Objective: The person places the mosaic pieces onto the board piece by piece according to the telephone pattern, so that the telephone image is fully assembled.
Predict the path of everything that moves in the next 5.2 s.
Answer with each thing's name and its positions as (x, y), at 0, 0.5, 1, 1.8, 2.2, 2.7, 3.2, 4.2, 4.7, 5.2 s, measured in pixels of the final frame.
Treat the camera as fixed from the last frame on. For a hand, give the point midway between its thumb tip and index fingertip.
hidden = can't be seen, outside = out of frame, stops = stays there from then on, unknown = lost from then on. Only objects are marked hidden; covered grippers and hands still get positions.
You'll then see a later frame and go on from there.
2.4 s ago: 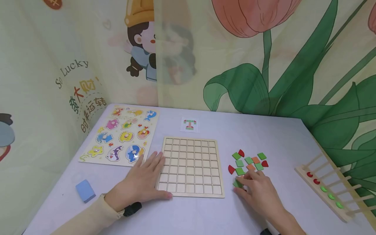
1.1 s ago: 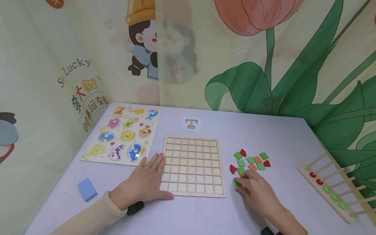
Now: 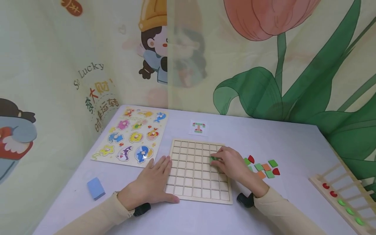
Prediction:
red quarter-circle tile: (251, 159) (251, 159) (251, 159) (251, 158) (251, 157) (251, 158) (251, 156) (214, 153) stops
right hand: (210, 160) (209, 160) (211, 160) (248, 154) (250, 158) (249, 160) (248, 158) (212, 153) stops

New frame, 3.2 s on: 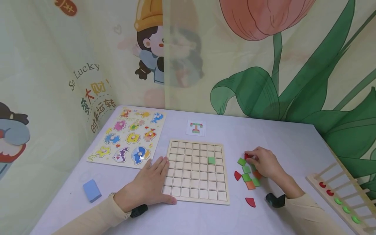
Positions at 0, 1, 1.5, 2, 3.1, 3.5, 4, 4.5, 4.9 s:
red quarter-circle tile: (248, 156) (211, 153) stops
green square tile: (242, 162) (242, 162) (242, 162) (242, 162) (242, 162) (241, 161) (238, 161) (230, 157) (211, 152)
right hand: (245, 158) (209, 153) (208, 153) (209, 153) (243, 173) (242, 164) (238, 163) (229, 159) (210, 153)

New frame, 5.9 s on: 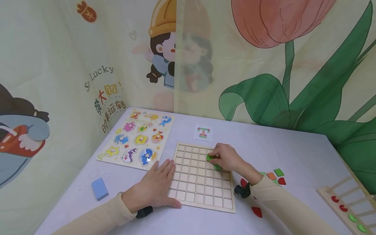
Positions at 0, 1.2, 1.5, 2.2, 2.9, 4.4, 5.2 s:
green square tile: (252, 177) (252, 177) (252, 177) (251, 178) (246, 172) (203, 156) (203, 157)
right hand: (208, 158) (249, 168) (251, 175) (249, 180) (245, 173) (200, 157) (205, 153)

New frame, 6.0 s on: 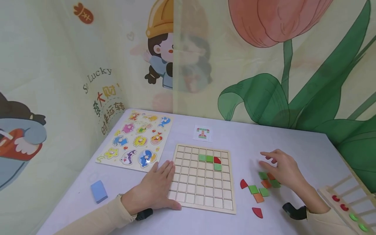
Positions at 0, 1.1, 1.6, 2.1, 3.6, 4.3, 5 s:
green square tile: hidden (280, 171) (279, 169) (252, 156) (195, 157) stops
right hand: (259, 160) (279, 172) (279, 170) (250, 157) (191, 158) (201, 154) (239, 171)

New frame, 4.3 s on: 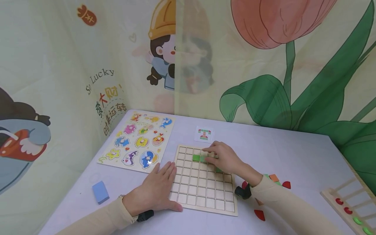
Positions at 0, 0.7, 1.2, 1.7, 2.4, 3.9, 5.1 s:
red quarter-circle tile: (244, 185) (244, 185) (244, 185) (244, 186) (235, 179) (189, 157) (188, 158)
right hand: (203, 156) (241, 172) (243, 186) (242, 188) (233, 182) (186, 159) (187, 158)

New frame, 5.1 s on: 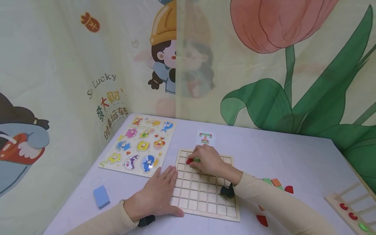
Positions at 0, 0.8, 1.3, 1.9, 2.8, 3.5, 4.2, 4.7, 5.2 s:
green square tile: hidden (257, 195) (257, 195) (257, 195) (255, 192) (242, 178) (201, 169) (188, 168) (188, 168)
right hand: (188, 162) (236, 171) (259, 182) (256, 198) (255, 196) (240, 180) (200, 170) (187, 170) (186, 170)

